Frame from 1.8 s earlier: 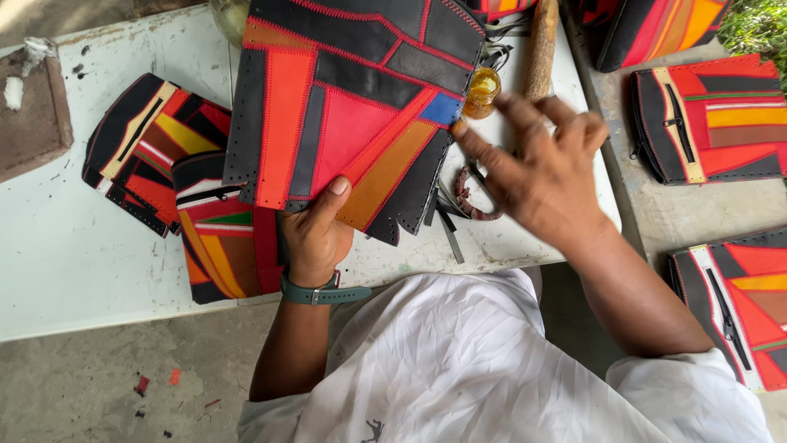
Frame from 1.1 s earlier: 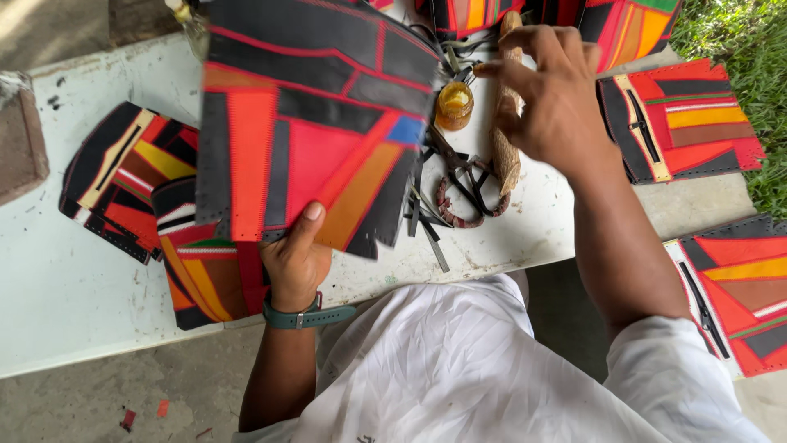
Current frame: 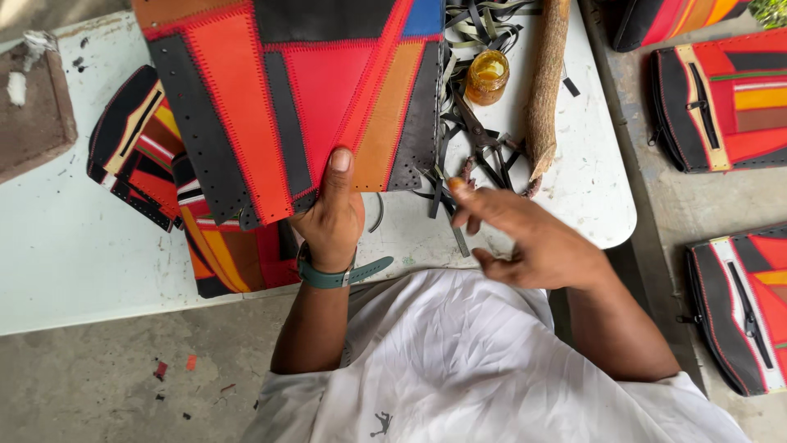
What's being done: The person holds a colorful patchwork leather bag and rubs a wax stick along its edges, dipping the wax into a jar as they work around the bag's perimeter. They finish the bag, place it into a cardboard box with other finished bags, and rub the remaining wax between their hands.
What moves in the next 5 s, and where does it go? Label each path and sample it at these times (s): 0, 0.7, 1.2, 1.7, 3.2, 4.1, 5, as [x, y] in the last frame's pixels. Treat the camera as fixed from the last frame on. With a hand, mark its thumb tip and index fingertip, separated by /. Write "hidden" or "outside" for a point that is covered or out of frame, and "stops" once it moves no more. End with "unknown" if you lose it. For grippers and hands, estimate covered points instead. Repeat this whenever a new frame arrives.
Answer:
patchwork leather bag with blue patch: [301, 68] [295, 80] [305, 84] [304, 79] [326, 125] [348, 92] [325, 100]
left hand: [343, 158]/[318, 137] [345, 171]/[323, 144] [346, 172]/[325, 148] [341, 166]/[318, 140] [326, 206]/[317, 180] [335, 168]/[327, 135] [317, 175]/[308, 144]
right hand: [483, 254]/[456, 180] [471, 243]/[434, 171] [464, 242]/[422, 173] [464, 227]/[420, 177] [504, 129]/[519, 26] [522, 112]/[519, 66] [497, 95]/[505, 38]

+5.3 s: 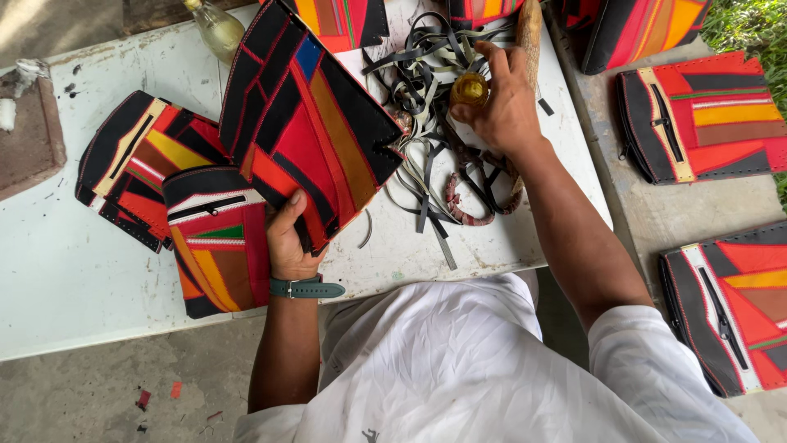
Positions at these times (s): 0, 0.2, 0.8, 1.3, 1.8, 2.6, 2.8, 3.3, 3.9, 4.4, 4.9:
patchwork leather bag with blue patch: [307, 126] [302, 130] [349, 167] [365, 172] [360, 164] [350, 167] [347, 157] [349, 154] [344, 150] [362, 186] [307, 118]
left hand: [300, 198]/[291, 166] [296, 199]/[289, 169] [337, 217]/[346, 180] [346, 221]/[363, 188] [342, 221]/[350, 185] [332, 220]/[335, 197] [329, 219]/[333, 188] [334, 212]/[342, 180] [335, 211]/[347, 182] [335, 235]/[343, 196] [337, 201]/[319, 177]
right hand: [459, 111]/[482, 47] [461, 109]/[477, 58] [494, 172]/[474, 118] [472, 174]/[420, 120] [453, 274]/[414, 257] [474, 119]/[475, 102] [469, 116]/[463, 82] [427, 262]/[385, 255] [438, 298]/[393, 304] [495, 130]/[467, 92] [484, 134]/[475, 108]

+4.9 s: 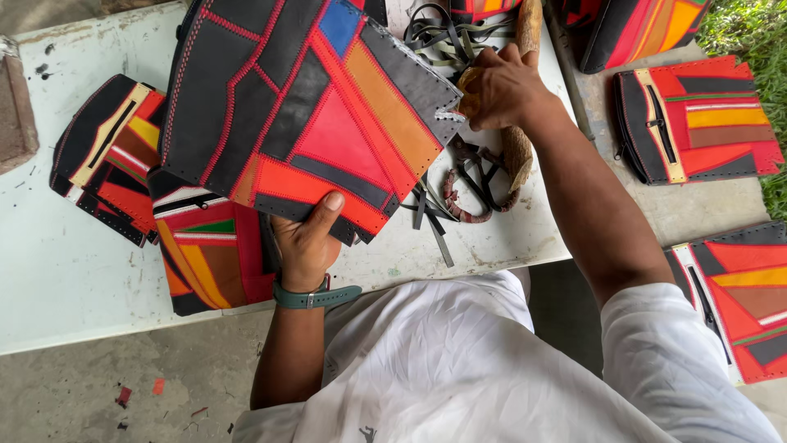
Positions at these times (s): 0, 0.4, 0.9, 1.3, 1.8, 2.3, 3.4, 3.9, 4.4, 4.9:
patchwork leather bag with blue patch: [307, 111] [295, 105] [307, 100] [267, 113] [326, 107] [315, 93] [311, 98] [311, 100] [320, 91] [317, 94]
left hand: [337, 197]/[319, 173] [329, 192]/[306, 165] [335, 188]/[308, 161] [318, 207]/[292, 164] [329, 192]/[316, 158] [363, 178]/[347, 154] [361, 170]/[349, 151] [365, 168]/[348, 146] [353, 162]/[327, 128] [330, 171]/[312, 137]
right hand: [483, 130]/[474, 104] [504, 162]/[488, 112] [491, 170]/[467, 117] [500, 136]/[498, 97] [481, 129]/[467, 90] [503, 171]/[503, 88] [466, 207]/[428, 183] [462, 188]/[427, 152] [452, 209]/[423, 184] [494, 124]/[491, 95]

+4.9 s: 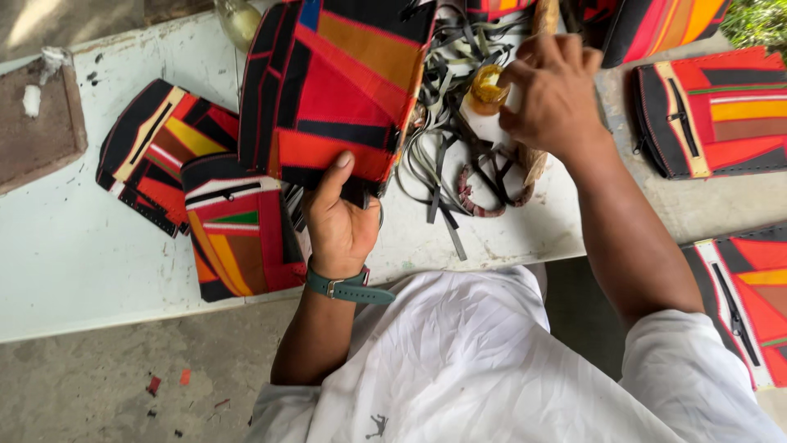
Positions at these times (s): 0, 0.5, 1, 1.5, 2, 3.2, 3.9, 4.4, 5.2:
patchwork leather bag with blue patch: [334, 89] [351, 87] [369, 92] [382, 114] [390, 123] [373, 191] [339, 114] [302, 124] [316, 133]
left hand: [346, 161]/[330, 129] [352, 151]/[344, 133] [360, 155]/[362, 147] [363, 177]/[370, 168] [366, 181]/[373, 174] [313, 247]/[323, 195] [327, 195]/[292, 161] [300, 194]/[254, 162] [313, 201]/[274, 175]
right hand: [507, 119]/[504, 89] [480, 140]/[486, 87] [431, 211]/[400, 153] [469, 164]/[435, 124] [498, 141]/[485, 79] [452, 197]/[462, 119] [486, 116]/[482, 88] [519, 102]/[474, 95] [504, 180]/[485, 114]

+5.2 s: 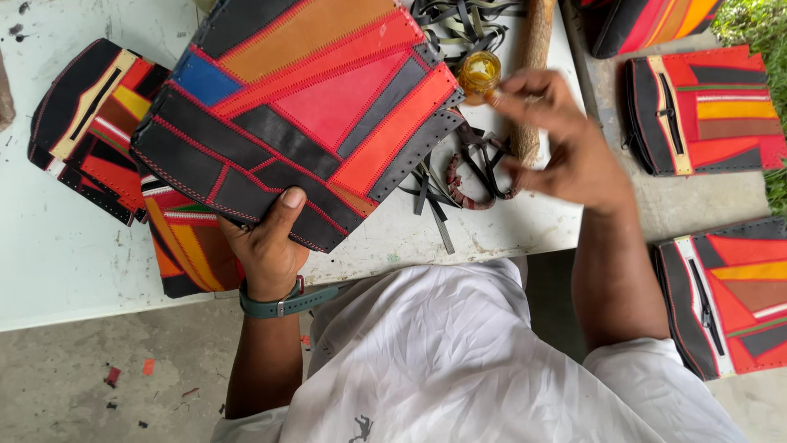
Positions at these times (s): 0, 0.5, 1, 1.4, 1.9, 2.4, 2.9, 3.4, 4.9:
patchwork leather bag with blue patch: [299, 117] [307, 112] [310, 113] [275, 104] [269, 102] [295, 109] [303, 108] [303, 104] [332, 83]
left hand: [296, 194]/[250, 163] [302, 201]/[249, 166] [308, 207]/[235, 167] [286, 198]/[238, 163] [277, 189]/[219, 157] [301, 198]/[242, 168] [299, 197]/[232, 160] [296, 193]/[242, 153] [324, 180]/[281, 141]
right hand: [503, 176]/[491, 105] [518, 173]/[498, 114] [518, 171]/[481, 123] [559, 116]/[525, 78] [518, 80]/[474, 68] [514, 177]/[488, 125] [526, 161]/[486, 120] [514, 166]/[482, 120] [481, 114]/[478, 65]

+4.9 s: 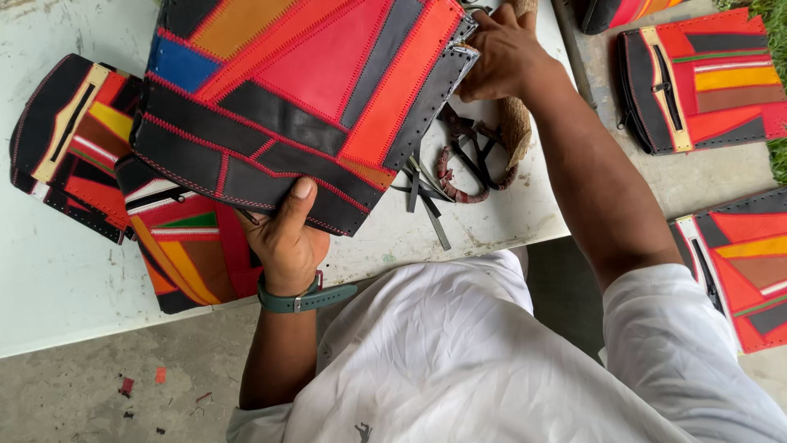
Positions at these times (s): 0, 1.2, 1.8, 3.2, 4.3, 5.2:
patchwork leather bag with blue patch: [305, 86] [332, 68] [338, 61] [342, 29] [287, 79] [342, 86]
left hand: [306, 189]/[257, 152] [329, 167]/[278, 132] [344, 150]/[296, 124] [312, 115]/[315, 112] [260, 166]/[239, 135] [303, 162]/[297, 157]
right hand: [469, 103]/[463, 52] [477, 200]/[457, 136] [460, 208]/[431, 168] [471, 153]/[481, 61] [471, 114]/[460, 84] [478, 158]/[454, 85]

